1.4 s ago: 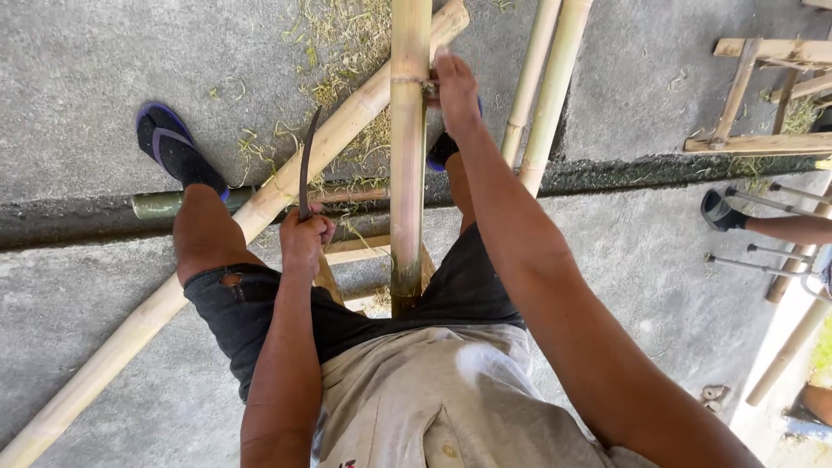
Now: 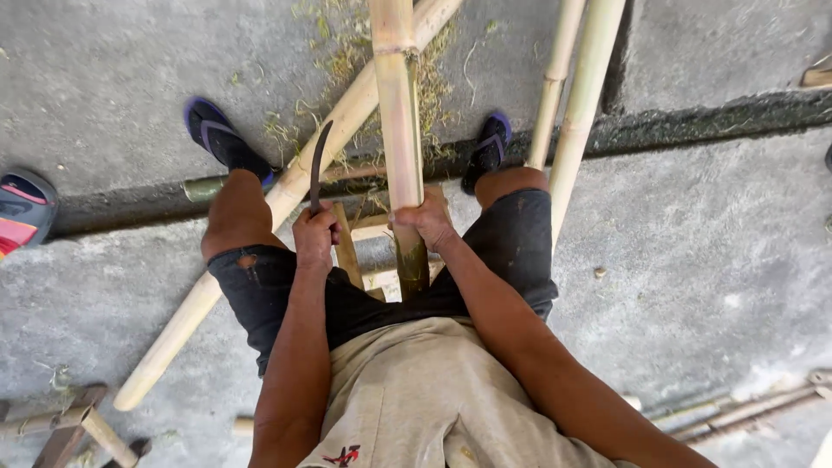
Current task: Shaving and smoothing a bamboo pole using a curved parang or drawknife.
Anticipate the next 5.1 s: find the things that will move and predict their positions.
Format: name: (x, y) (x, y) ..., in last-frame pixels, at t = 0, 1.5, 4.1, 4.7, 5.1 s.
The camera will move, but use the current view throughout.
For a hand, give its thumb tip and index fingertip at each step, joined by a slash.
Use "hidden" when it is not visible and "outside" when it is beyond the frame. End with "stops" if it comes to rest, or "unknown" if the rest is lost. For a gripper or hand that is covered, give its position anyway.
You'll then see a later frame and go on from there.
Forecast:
curved parang knife: (316, 173) (328, 178) (360, 93) (379, 183) (388, 226)
partly shaved bamboo pole: (400, 130) (391, 136) (381, 181) stops
left hand: (331, 213)/(331, 205) (338, 214)/(338, 205) (352, 102)/(338, 104) (369, 191)/(355, 202) (378, 234)/(361, 240)

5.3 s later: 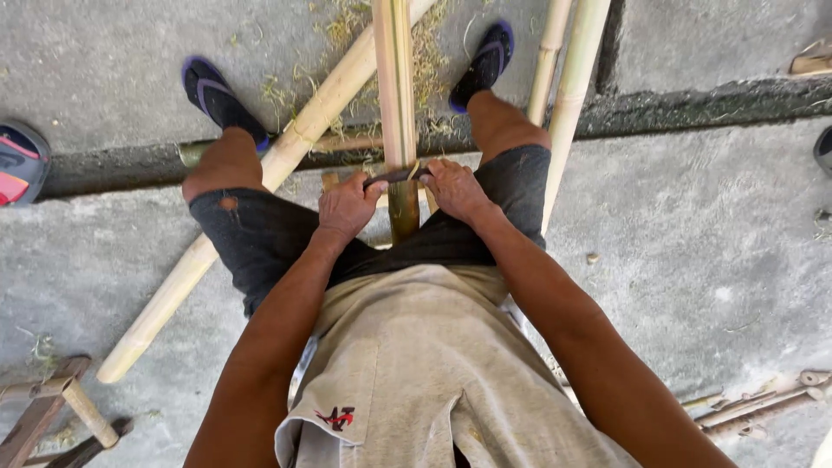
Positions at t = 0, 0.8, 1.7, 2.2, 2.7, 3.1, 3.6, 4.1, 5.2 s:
curved parang knife: (394, 175) hidden (383, 151) (379, 116) (378, 120) (377, 123) (383, 148) (348, 49) (369, 29)
left hand: (384, 178)/(366, 183) (357, 17)/(342, 18) (372, 163)/(358, 169) (363, 125)/(349, 141) (351, 40)/(338, 48) (364, 130)/(350, 144) (368, 159)/(354, 163) (353, 53)/(339, 58) (354, 43)/(338, 44)
right hand: (424, 172)/(432, 167) (434, 22)/(429, 21) (416, 150)/(425, 149) (416, 113)/(427, 118) (426, 41)/(430, 46) (412, 117)/(422, 119) (418, 150)/(426, 149) (411, 43)/(420, 42) (409, 32)/(419, 30)

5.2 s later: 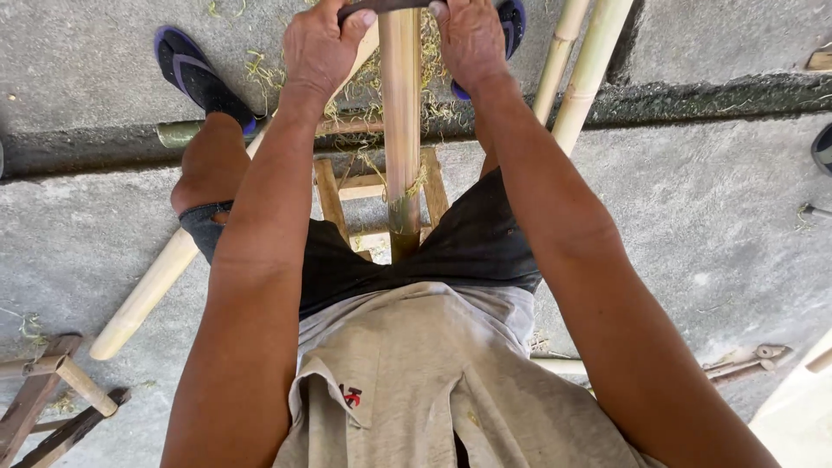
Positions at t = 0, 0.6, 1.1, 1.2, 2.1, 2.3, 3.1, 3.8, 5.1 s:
curved parang knife: (387, 3) (390, 28) (393, 23) (395, 53) (402, 126) (406, 150) (395, 85) (391, 139) (392, 176)
left hand: (372, 20)/(352, 19) (366, 47)/(350, 59) (379, 41)/(354, 60) (378, 66)/(354, 83) (388, 140)/(365, 147) (391, 164)/(370, 169) (378, 98)/(358, 108) (380, 155)/(360, 155) (376, 179)/(359, 183)
right hand: (433, 9)/(444, 5) (431, 31)/(444, 24) (437, 20)/(443, 20) (435, 45)/(442, 43) (436, 127)/(444, 116) (438, 151)/(447, 142) (434, 82)/(442, 73) (430, 142)/(436, 132) (430, 173)/(437, 167)

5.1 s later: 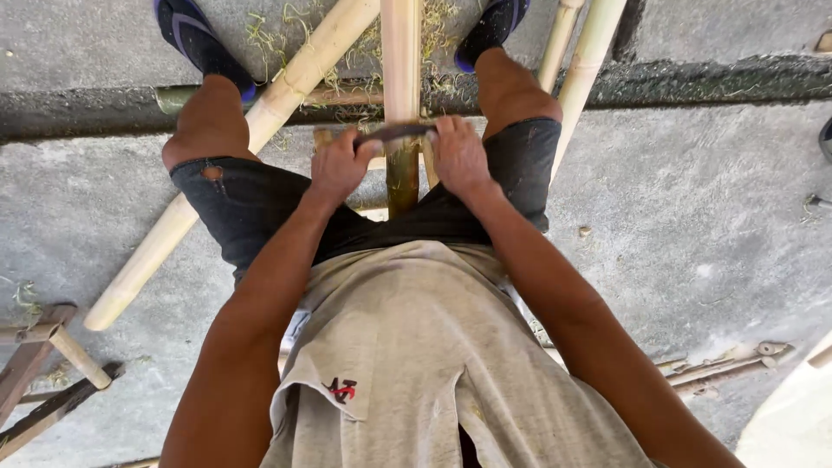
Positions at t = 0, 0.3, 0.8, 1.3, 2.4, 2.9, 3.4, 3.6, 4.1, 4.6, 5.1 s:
curved parang knife: (393, 131) (391, 93) (392, 118) (393, 158) (410, 152) (444, 149) (439, 150) (438, 151) (293, 122) (319, 105) (317, 103)
left hand: (376, 133)/(359, 139) (379, 111)/(360, 121) (378, 131)/(362, 129) (379, 151)/(363, 147) (375, 177)/(376, 187) (403, 194)/(414, 214) (405, 194)/(414, 214) (406, 192)/(411, 206) (295, 158)/(309, 168) (318, 141)/(326, 151) (315, 134)/(322, 146)
right hand: (430, 129)/(438, 123) (432, 104)/(439, 99) (434, 124)/(442, 121) (433, 149)/(441, 146) (488, 164)/(495, 115) (450, 157)/(445, 112) (442, 154)/(439, 118) (435, 145)/(426, 135) (414, 173)/(396, 143) (413, 151)/(433, 148) (468, 112)/(475, 108)

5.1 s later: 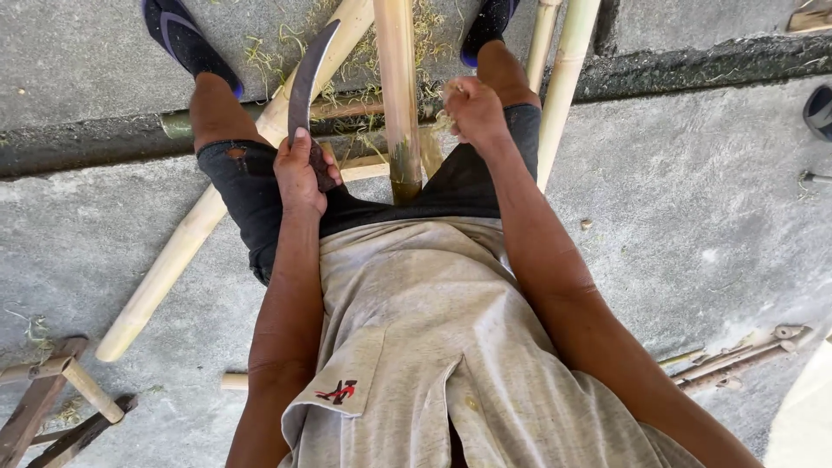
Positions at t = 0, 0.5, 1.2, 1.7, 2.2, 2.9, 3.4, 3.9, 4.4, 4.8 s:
curved parang knife: (300, 97) (306, 100) outside outside outside (382, 82) (391, 153) outside (386, 99) (383, 39)
left hand: (301, 128)/(309, 139) (307, 125)/(313, 138) (347, 26)/(339, 38) (352, 19)/(343, 29) (349, 3)/(338, 14) (365, 102)/(353, 110) (376, 173)/(362, 177) (353, 17)/(345, 28) (369, 122)/(356, 125) (365, 63)/(354, 73)
right hand: (448, 97)/(455, 93) (400, 140)/(413, 142) unknown

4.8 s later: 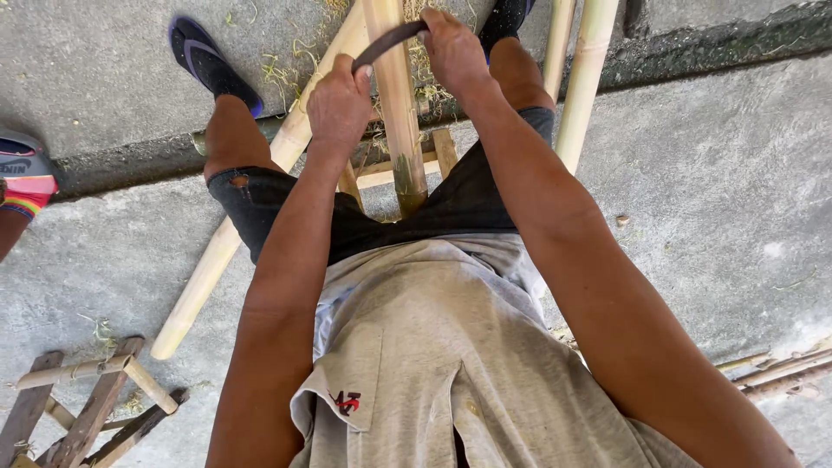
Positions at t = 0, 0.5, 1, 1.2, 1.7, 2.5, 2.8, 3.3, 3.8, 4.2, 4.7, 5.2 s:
curved parang knife: (383, 44) (386, 69) (399, 133) (388, 84) (392, 109) (386, 100) (394, 121) (392, 147) (383, 95) (381, 85) (386, 112) (382, 68)
left hand: (365, 72)/(356, 82) (370, 100)/(360, 111) (382, 153)/(371, 157) (372, 111)/(363, 118) (379, 138)/(367, 146) (368, 123)/(357, 136) (372, 137)/(360, 144) (372, 159)/(361, 163) (360, 119)/(350, 123) (362, 107)/(351, 110) (367, 147)/(354, 147) (359, 89)/(348, 104)
right hand: (424, 35)/(429, 34) (425, 55)/(425, 49) (439, 115)/(436, 107) (426, 81)/(430, 72) (434, 105)/(437, 99) (431, 91)/(437, 88) (434, 101)/(442, 103) (431, 130)/(439, 127) (431, 82)/(436, 85) (422, 64)/(430, 66) (430, 98)/(434, 97) (427, 57)/(429, 61)

